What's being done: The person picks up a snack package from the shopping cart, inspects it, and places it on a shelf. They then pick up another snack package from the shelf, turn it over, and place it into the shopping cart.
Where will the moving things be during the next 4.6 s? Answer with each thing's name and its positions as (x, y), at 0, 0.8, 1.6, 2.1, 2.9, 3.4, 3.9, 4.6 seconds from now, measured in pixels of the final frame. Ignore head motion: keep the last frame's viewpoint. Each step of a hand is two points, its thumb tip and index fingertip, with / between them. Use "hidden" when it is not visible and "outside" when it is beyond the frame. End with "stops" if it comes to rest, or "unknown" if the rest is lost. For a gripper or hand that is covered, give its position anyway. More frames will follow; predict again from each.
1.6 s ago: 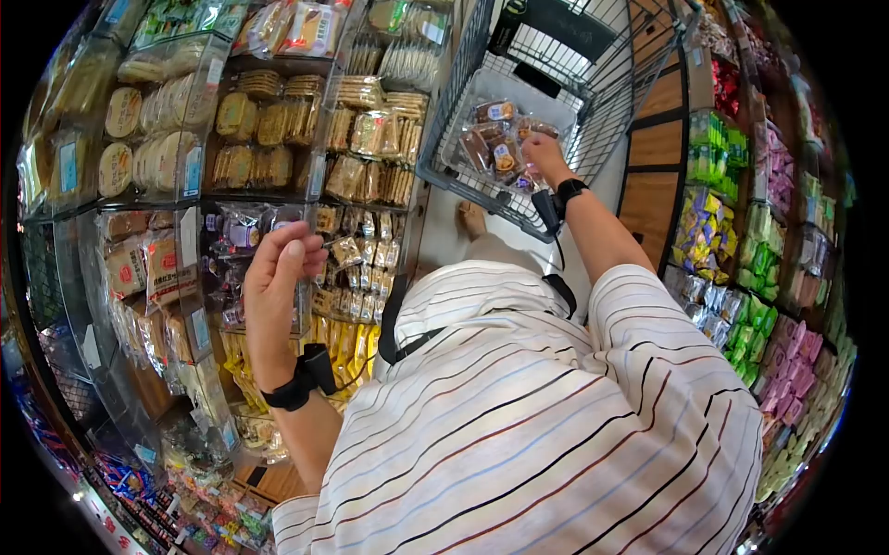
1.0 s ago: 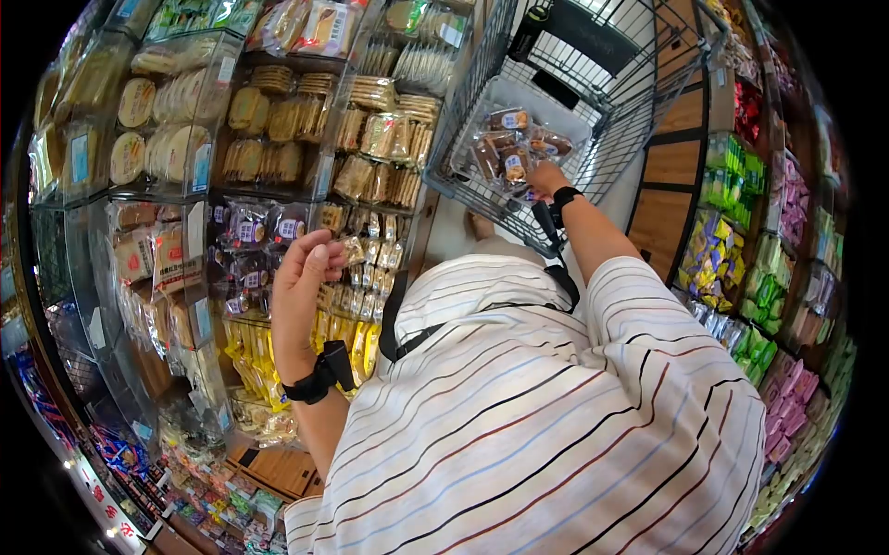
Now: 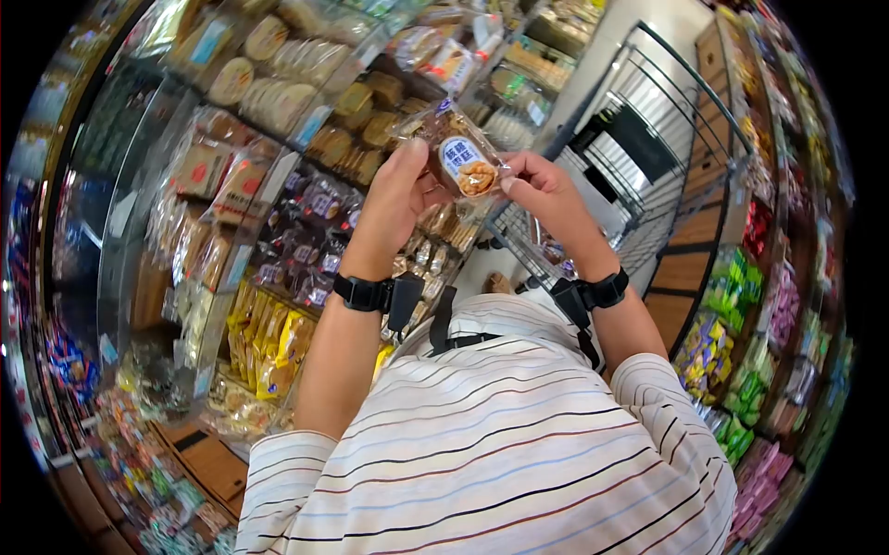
brown cake in clear wrapper with blue-white label: (458, 155) (276, 192) (161, 157) (100, 107) (153, 99) (158, 101) hidden hidden
left hand: (419, 141)/(445, 144) (249, 189)/(263, 180) (130, 148)/(148, 143) (77, 104)/(85, 109) (132, 94)/(136, 97) (136, 97)/(143, 108) (93, 82)/(104, 66) (384, 198)/(389, 198)
right hand: (506, 182)/(503, 181) (342, 165)/(340, 170) (251, 127)/(244, 133) (371, 146)/(366, 146) (434, 183)/(430, 184) (435, 192)/(431, 195) (456, 204)/(453, 210) (552, 221)/(562, 217)

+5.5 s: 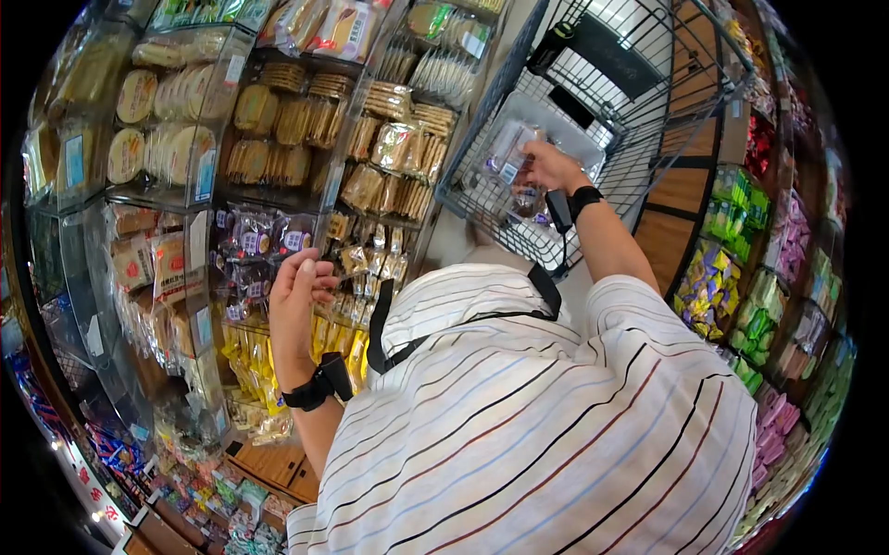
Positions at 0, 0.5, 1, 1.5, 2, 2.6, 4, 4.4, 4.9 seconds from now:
brown cake in clear wrapper with blue-white label: (508, 153) (387, 146) (201, 269) (195, 311) (174, 330) (137, 344) (69, 247) stops
left hand: (308, 262)/(316, 251) (346, 234)/(312, 184) (181, 326)/(202, 272) (180, 346)/(195, 311) (142, 367)/(146, 337) (111, 384)/(106, 339) (60, 250)/(56, 246) (61, 257)/(49, 244) (56, 259)/(51, 241)
right hand: (520, 147)/(513, 147) (413, 140)/(396, 127) (224, 239)/(226, 206) (159, 313)/(166, 283) (175, 325)/(175, 301) (147, 341)/(147, 318) (297, 218)/(296, 209) (304, 232)/(304, 227) (317, 237)/(317, 237)

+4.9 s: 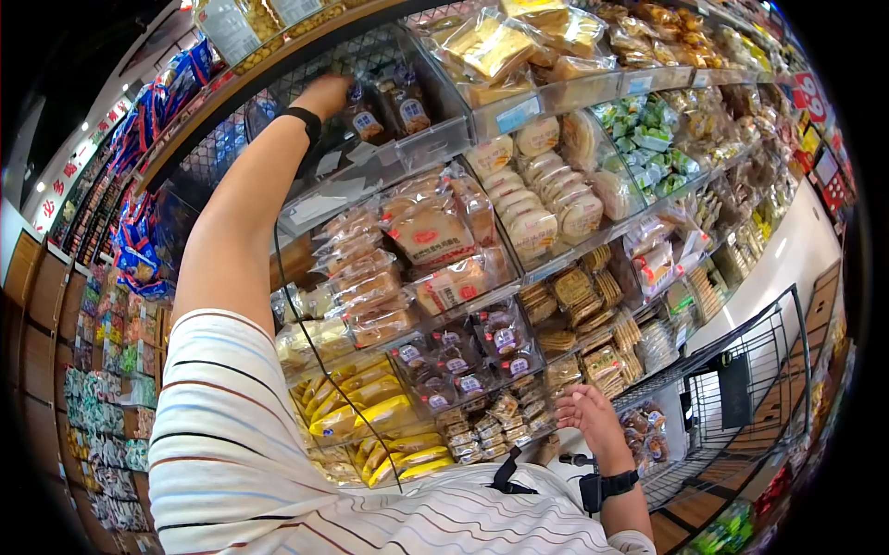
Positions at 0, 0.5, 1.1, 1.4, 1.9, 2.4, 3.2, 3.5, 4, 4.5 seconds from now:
brown cake in clear wrapper with blue-white label: hidden hidden (669, 451) (669, 451) (663, 441) (688, 441) (612, 404) (438, 417) (346, 357) (251, 153)
left hand: (340, 98)/(354, 82) (324, 90)/(322, 75) (580, 385)/(580, 373) (612, 419)/(606, 410) (620, 422)/(610, 413) (627, 421)/(620, 416) (569, 413)/(563, 358) (376, 364)/(401, 316) (315, 279)/(337, 233) (227, 166)/(227, 148)
right hand: (577, 395)/(568, 391) (583, 409)/(574, 406) (642, 432)/(637, 431) (667, 450)/(668, 447) (658, 442)/(662, 436) (692, 436)/(692, 435) (666, 357)/(653, 336) (540, 362)/(517, 306) (294, 249)/(329, 245) (253, 69)/(273, 68)

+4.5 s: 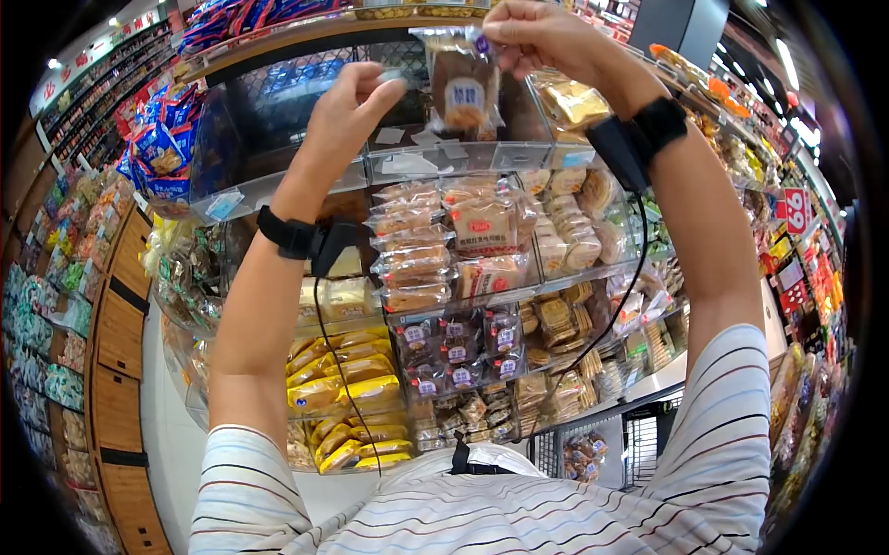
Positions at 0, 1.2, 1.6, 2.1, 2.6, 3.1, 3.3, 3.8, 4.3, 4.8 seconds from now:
brown cake in clear wrapper with blue-white label: (464, 87) (399, 111) stops
brown cake in clear wrapper with blue-white label: (596, 487) (596, 487) (596, 487) (596, 487) (596, 487) (596, 487) (586, 487) (586, 484) (654, 430) (616, 374)
left hand: (397, 84)/(381, 70) (376, 128)/(364, 115) (375, 129)/(365, 118) (375, 127)/(368, 120) (510, 334)/(509, 329) (585, 404)/(577, 402) (581, 412)/(573, 411) (564, 418)/(555, 416) (596, 415)/(590, 414) (585, 364)/(583, 352)
right hand: (488, 31)/(484, 38) (400, 81)/(402, 77) (406, 90)/(409, 76) (417, 69)/(419, 64) (685, 333)/(676, 338) (595, 477)/(596, 481) (579, 482)/(589, 488) (574, 485)/(577, 489) (650, 443)/(640, 426) (600, 397)/(610, 347)

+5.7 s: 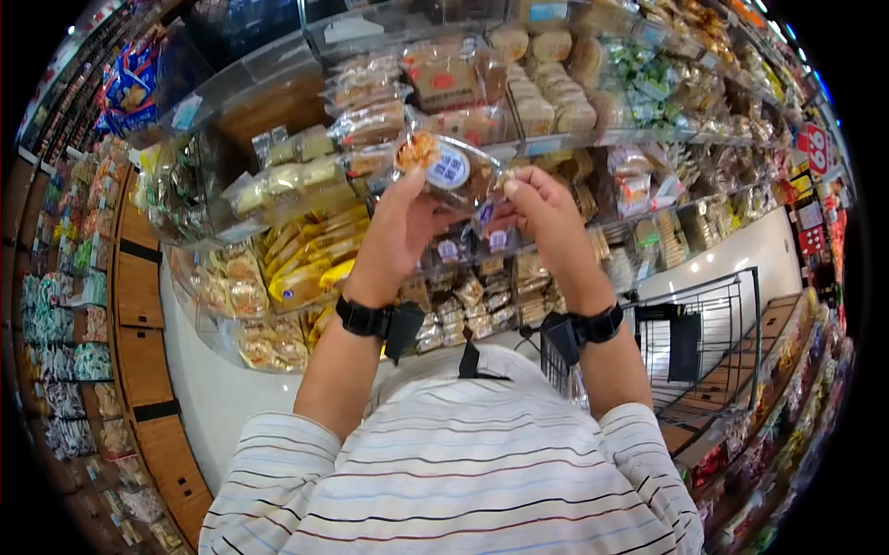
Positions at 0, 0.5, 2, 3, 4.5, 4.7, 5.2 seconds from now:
brown cake in clear wrapper with blue-white label: (449, 169) (452, 167) outside outside hidden hidden hidden
left hand: (416, 171)/(453, 158) (399, 159)/(416, 142) (349, 178)/(362, 171) (349, 197)/(363, 195) (571, 284)/(567, 281) (587, 295)/(583, 297) (579, 304)/(573, 306)
right hand: (511, 183)/(500, 187) (523, 123)/(520, 137) outside outside (657, 330)/(649, 331) (627, 355)/(625, 353) (599, 360)/(600, 359)

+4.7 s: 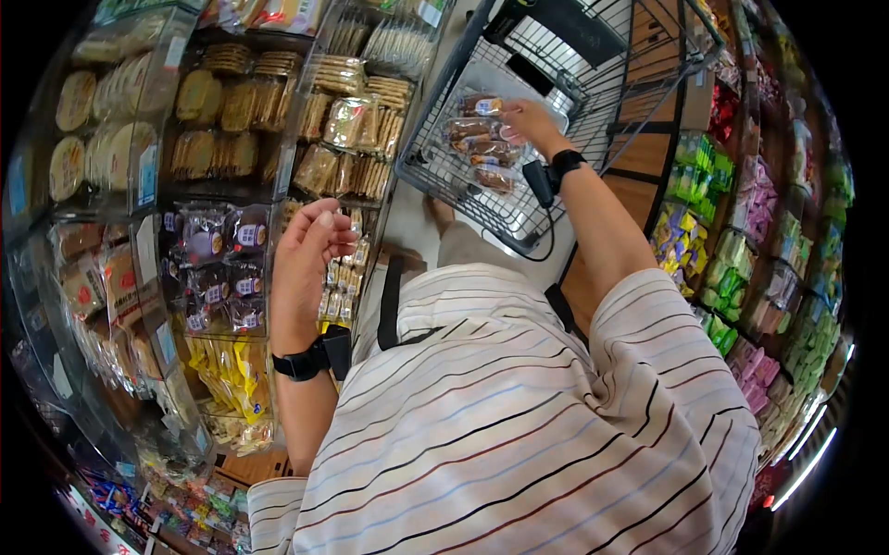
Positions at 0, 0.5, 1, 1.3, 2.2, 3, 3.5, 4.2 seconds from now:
brown cake in clear wrapper with blue-white label: (510, 135) (500, 134) (495, 135) (451, 132) (158, 337) hidden hidden (14, 256)
left hand: (323, 214)/(334, 203) (340, 214)/(347, 209) (337, 206)/(347, 202) (319, 190)/(331, 177) (137, 394)/(131, 355) unknown
right hand: (504, 116)/(501, 113) (493, 132)/(495, 128) (508, 109)/(510, 116) (498, 83)/(503, 96) (146, 317)/(149, 298) (63, 334)/(75, 320) (155, 198)/(162, 202) (159, 205)/(167, 211)

